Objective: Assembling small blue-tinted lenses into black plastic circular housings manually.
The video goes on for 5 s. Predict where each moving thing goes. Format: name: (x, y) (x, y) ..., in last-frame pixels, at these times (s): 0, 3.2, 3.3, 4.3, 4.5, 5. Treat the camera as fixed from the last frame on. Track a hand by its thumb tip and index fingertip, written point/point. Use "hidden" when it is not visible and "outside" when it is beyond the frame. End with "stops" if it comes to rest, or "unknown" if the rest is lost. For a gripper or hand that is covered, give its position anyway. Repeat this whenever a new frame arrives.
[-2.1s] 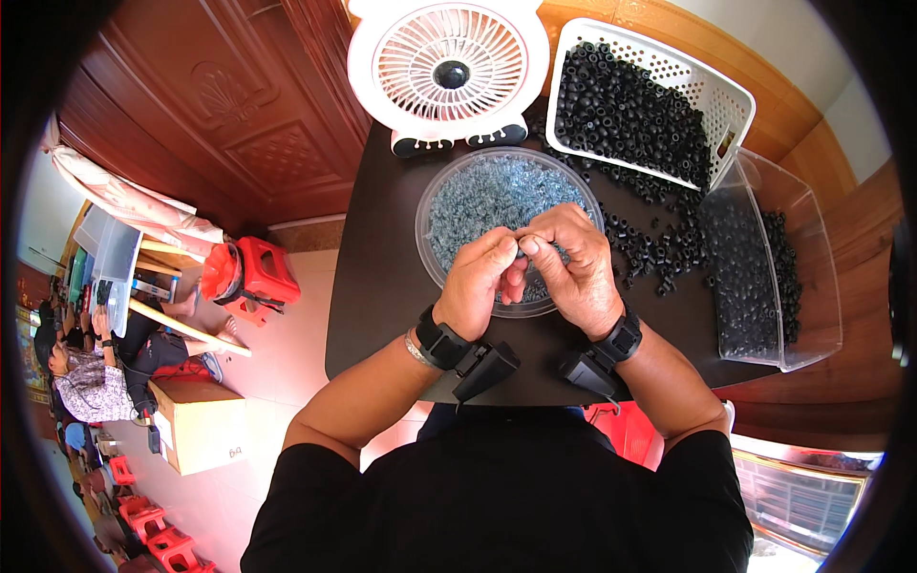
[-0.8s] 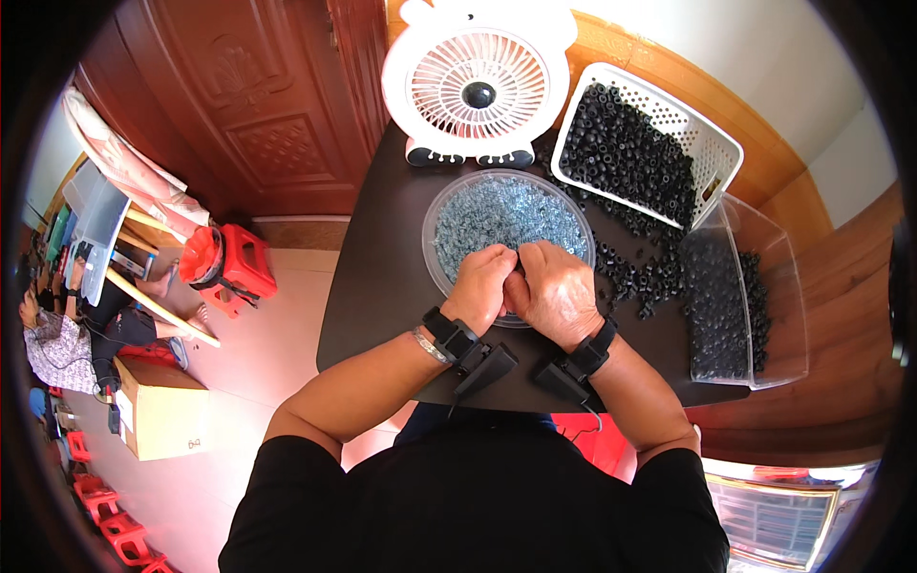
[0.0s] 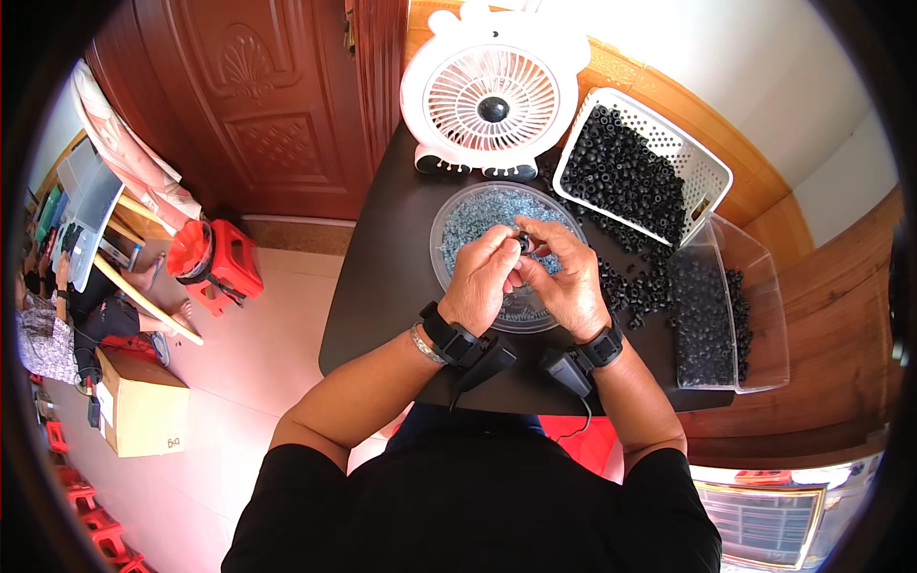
left hand: (514, 240)/(528, 246) (235, 506)/(253, 473) (282, 412)/(317, 373) (486, 212)/(487, 234) (495, 218)/(492, 239) (492, 217)/(491, 240)
right hand: (519, 258)/(522, 227) (601, 425)/(601, 428) (595, 441)/(597, 447) (521, 478)/(520, 469) stops

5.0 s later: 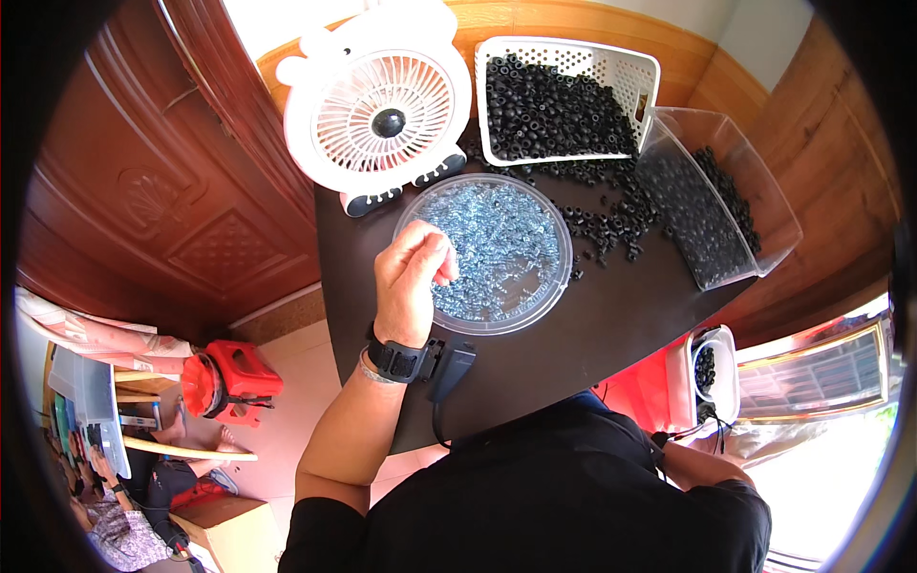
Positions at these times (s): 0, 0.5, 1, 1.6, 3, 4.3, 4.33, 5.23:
black plastic circular housing: hidden hidden hidden hidden hidden (500, 262) (500, 264) (447, 243)
left hand: (437, 237)/(449, 259) (443, 235)/(449, 257) (438, 234)/(447, 255) (443, 237)/(451, 258) (462, 235)/(473, 259) (490, 262)/(501, 264) (490, 262)/(501, 265) (438, 245)/(448, 245)
right hand: (602, 437)/(596, 429) (595, 435)/(591, 427) (599, 428)/(595, 420) (603, 429)/(598, 421) (622, 202)/(622, 192) (506, 279)/(497, 247) (507, 280)/(497, 248) (509, 248)/(509, 240)

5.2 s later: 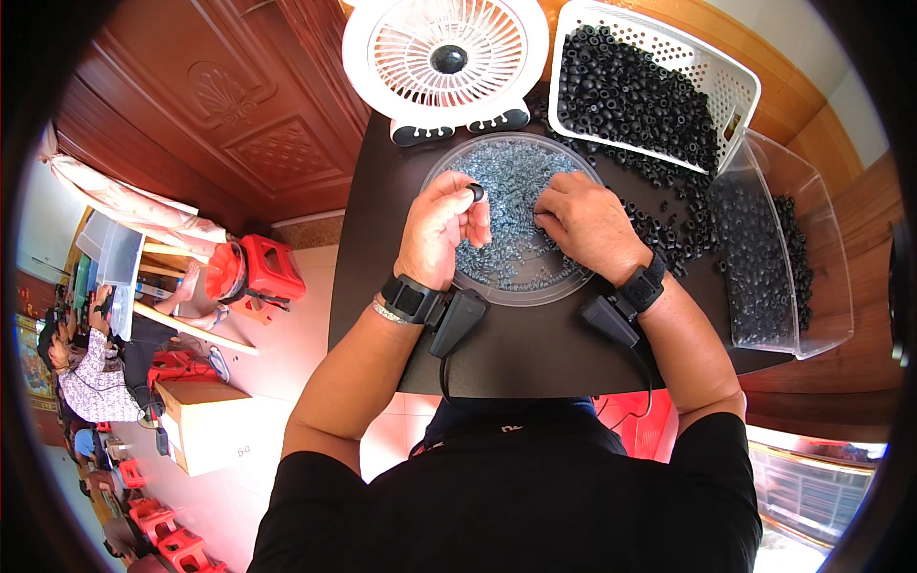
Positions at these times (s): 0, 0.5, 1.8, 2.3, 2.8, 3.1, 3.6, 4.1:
black plastic circular housing: (476, 192) (478, 194) (490, 203) (500, 210) (522, 230) (522, 229) (516, 224) hidden
small blue-tinted lens: hidden hidden hidden (531, 196) (522, 217) (522, 218) (522, 215) hidden
left hand: (464, 191)/(477, 195) (469, 195)/(479, 199) (483, 203)/(491, 208) (492, 210)/(502, 214) (518, 233)/(523, 229) (515, 230)/(523, 229) (512, 226)/(521, 224) (498, 224)/(511, 225)
right hand: (546, 220)/(549, 212) (526, 244)/(532, 227) (531, 238)/(533, 224) (540, 199)/(530, 195) (532, 214)/(527, 215) (530, 218)/(527, 211) (537, 215)/(536, 206) (519, 241)/(512, 214)

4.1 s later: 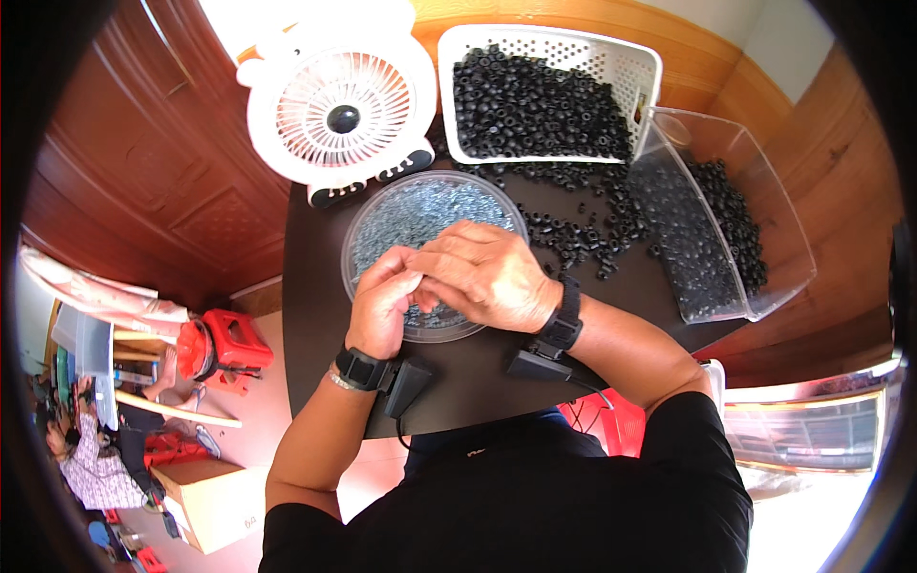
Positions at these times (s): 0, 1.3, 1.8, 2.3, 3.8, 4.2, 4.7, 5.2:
black plastic circular housing: hidden (560, 169) (432, 247) (433, 251) (438, 264) (441, 267) (426, 256) (439, 270)
left hand: (414, 269)/(428, 266) (424, 266)/(437, 266) (432, 274)/(449, 273) unknown
right hand: (434, 281)/(419, 259) (564, 178)/(563, 177) (442, 246)/(436, 242) (445, 252)/(436, 246) (447, 256)/(439, 260) (446, 261)/(442, 263) (434, 281)/(425, 250) (437, 287)/(437, 256)

